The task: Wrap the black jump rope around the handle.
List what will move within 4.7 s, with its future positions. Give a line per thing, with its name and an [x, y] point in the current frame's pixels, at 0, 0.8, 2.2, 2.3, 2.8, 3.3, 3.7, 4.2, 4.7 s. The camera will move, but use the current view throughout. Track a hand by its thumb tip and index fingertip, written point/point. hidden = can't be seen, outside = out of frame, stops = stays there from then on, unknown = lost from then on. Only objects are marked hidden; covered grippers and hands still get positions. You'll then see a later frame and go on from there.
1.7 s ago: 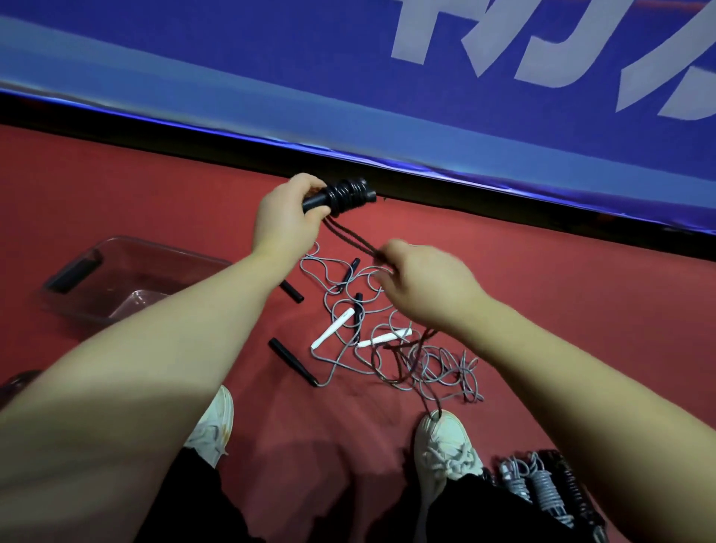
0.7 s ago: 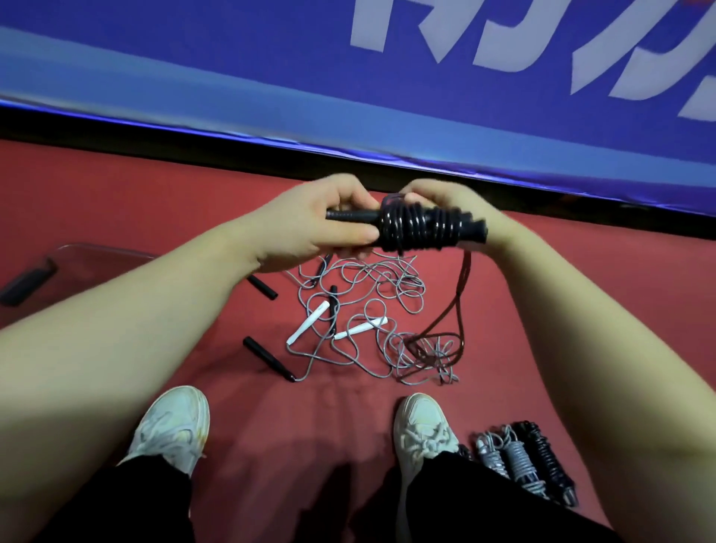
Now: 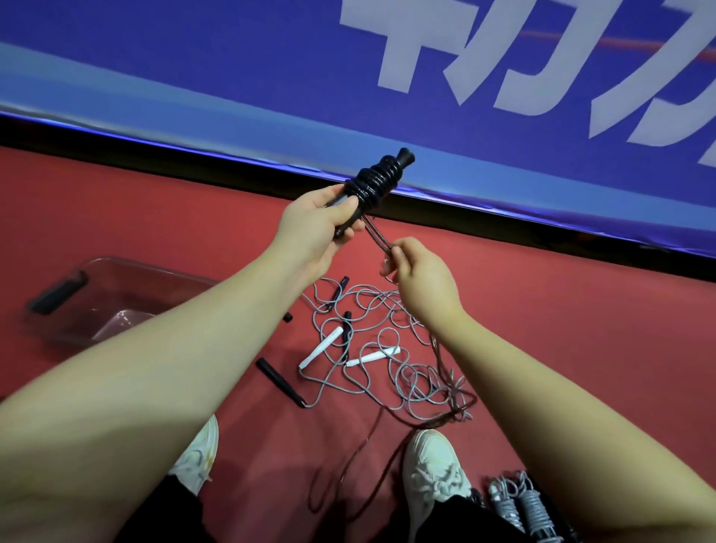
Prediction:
black jump rope: [371, 187] [358, 211] [420, 246] [407, 210] [361, 219] [382, 299] [380, 301] [381, 252] [364, 218]
left hand: [353, 204]/[354, 191] [339, 223]/[322, 203] [385, 232]/[384, 220] [373, 205]/[367, 198] [336, 214]/[329, 207] [371, 279]/[377, 271] [367, 255]/[372, 239] [369, 229]/[365, 223] [377, 262]/[352, 205]
right hand: [395, 247]/[387, 254] [360, 256]/[366, 268] [402, 260]/[403, 271] [387, 252]/[373, 262] [379, 262]/[365, 246] [389, 265]/[381, 255] [392, 269]/[379, 284] [404, 234]/[392, 248] [388, 219]/[373, 216]

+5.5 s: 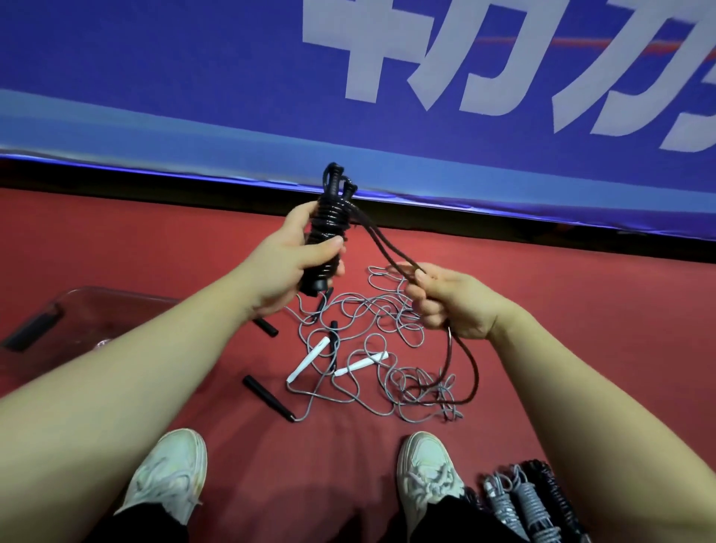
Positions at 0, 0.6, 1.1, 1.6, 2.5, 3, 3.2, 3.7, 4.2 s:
black jump rope: [326, 233] [325, 251] [325, 249] [333, 343] [319, 282] [267, 244] [299, 256] [302, 273] [313, 259]
left hand: [340, 245]/[336, 205] [319, 269]/[314, 223] [338, 264]/[344, 236] [328, 381]/[354, 349] [320, 308]/[320, 266] [270, 264]/[267, 202] [283, 266]/[306, 213] [284, 281]/[309, 231] [286, 271]/[317, 218]
right hand: [409, 271]/[389, 271] [331, 278]/[330, 277] [370, 251]/[353, 265] [361, 320]/[357, 323] [361, 271]/[346, 263] [390, 266]/[382, 286] [362, 218]/[359, 231] [334, 255]/[339, 259] [322, 271]/[300, 282]

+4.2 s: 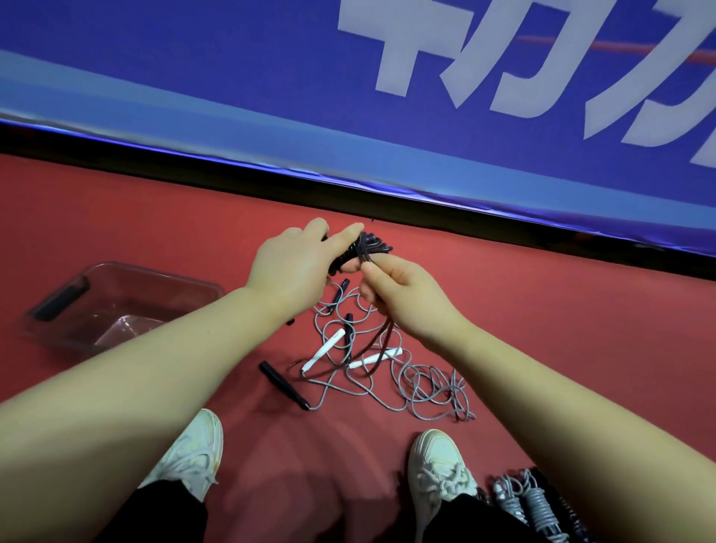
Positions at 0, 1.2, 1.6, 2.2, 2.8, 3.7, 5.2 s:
black jump rope: [352, 250] [376, 250] [357, 341] [353, 247] [394, 361] [344, 223] [397, 240]
left hand: [322, 260]/[358, 209] [384, 295]/[379, 261] [352, 372]/[345, 334] [367, 267]/[370, 221] [380, 391]/[390, 336] [357, 245]/[347, 185] [366, 264]/[402, 207]
right hand: [364, 263]/[341, 272] [403, 274]/[399, 293] [361, 285]/[377, 282] [393, 274]/[388, 293] [403, 347]/[409, 351] [439, 244]/[447, 204] [424, 233]/[436, 249]

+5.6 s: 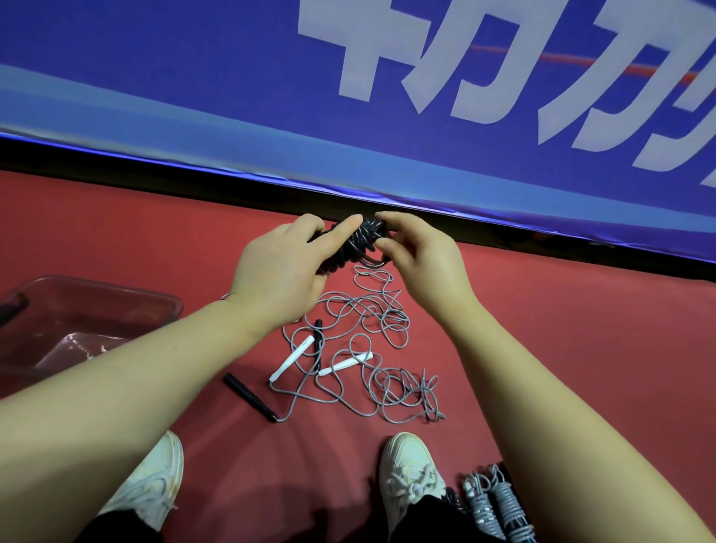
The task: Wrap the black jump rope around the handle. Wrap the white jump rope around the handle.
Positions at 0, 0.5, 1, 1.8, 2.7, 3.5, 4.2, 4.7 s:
black jump rope: [351, 245] [350, 247] [365, 270] [361, 281] [363, 298] [438, 473] [444, 511] [444, 511]
left hand: [311, 273]/[350, 217] [328, 263]/[356, 200] [316, 293]/[362, 243] [339, 289]/[366, 232] [358, 290]/[359, 262] [427, 467]/[423, 452] [392, 491]/[401, 494] [282, 395]/[276, 391]
right hand: [378, 238]/[377, 207] [376, 233]/[391, 230] [383, 270]/[388, 247] [393, 238]/[393, 252] [384, 265]/[382, 268] [430, 461]/[437, 441] [442, 485]/[438, 469] [342, 401]/[344, 385]

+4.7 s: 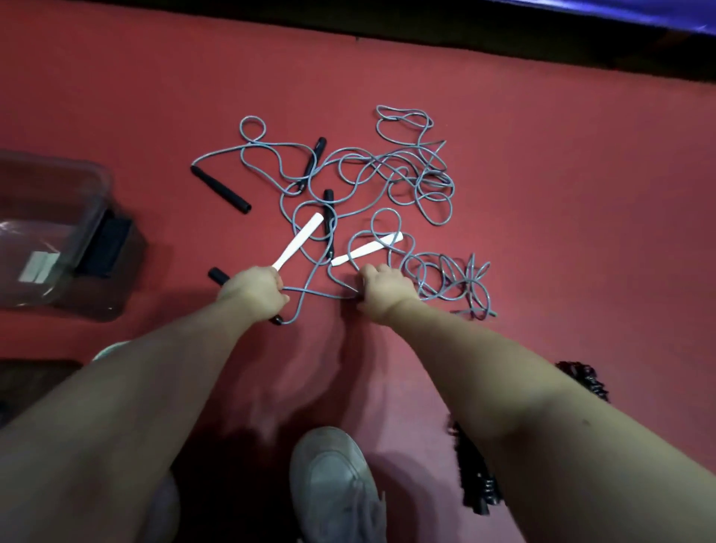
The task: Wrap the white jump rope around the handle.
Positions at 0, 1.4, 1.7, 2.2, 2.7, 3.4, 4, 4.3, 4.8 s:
white-handled jump rope with gray cord: [368, 249] outside outside [463, 266] [537, 256] [454, 164] [372, 40] [317, 11] outside
left hand: [285, 293]/[277, 287] [422, 81]/outside [464, 29]/[471, 58] outside outside [339, 158]/outside [426, 16]/[450, 9] outside outside

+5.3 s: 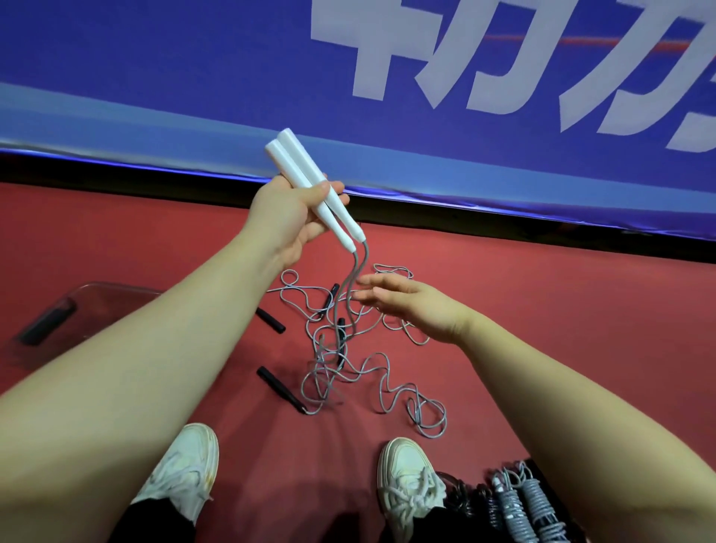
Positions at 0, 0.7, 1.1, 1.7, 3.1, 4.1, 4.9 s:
white-handled jump rope with gray cord: [317, 190] [304, 240] [322, 291] [329, 253] [320, 262] [316, 324] [306, 318]
left hand: [326, 187]/[326, 178] [308, 235]/[265, 227] [336, 265]/[346, 259] [302, 227]/[317, 200] [295, 272]/[307, 255] [329, 299]/[343, 310] [327, 312]/[332, 313]
right hand: [370, 291]/[357, 284] [343, 247]/[348, 270] [334, 248]/[340, 274] [355, 254]/[360, 272] [368, 240]/[363, 244] [338, 270]/[329, 248] [352, 286]/[340, 253]

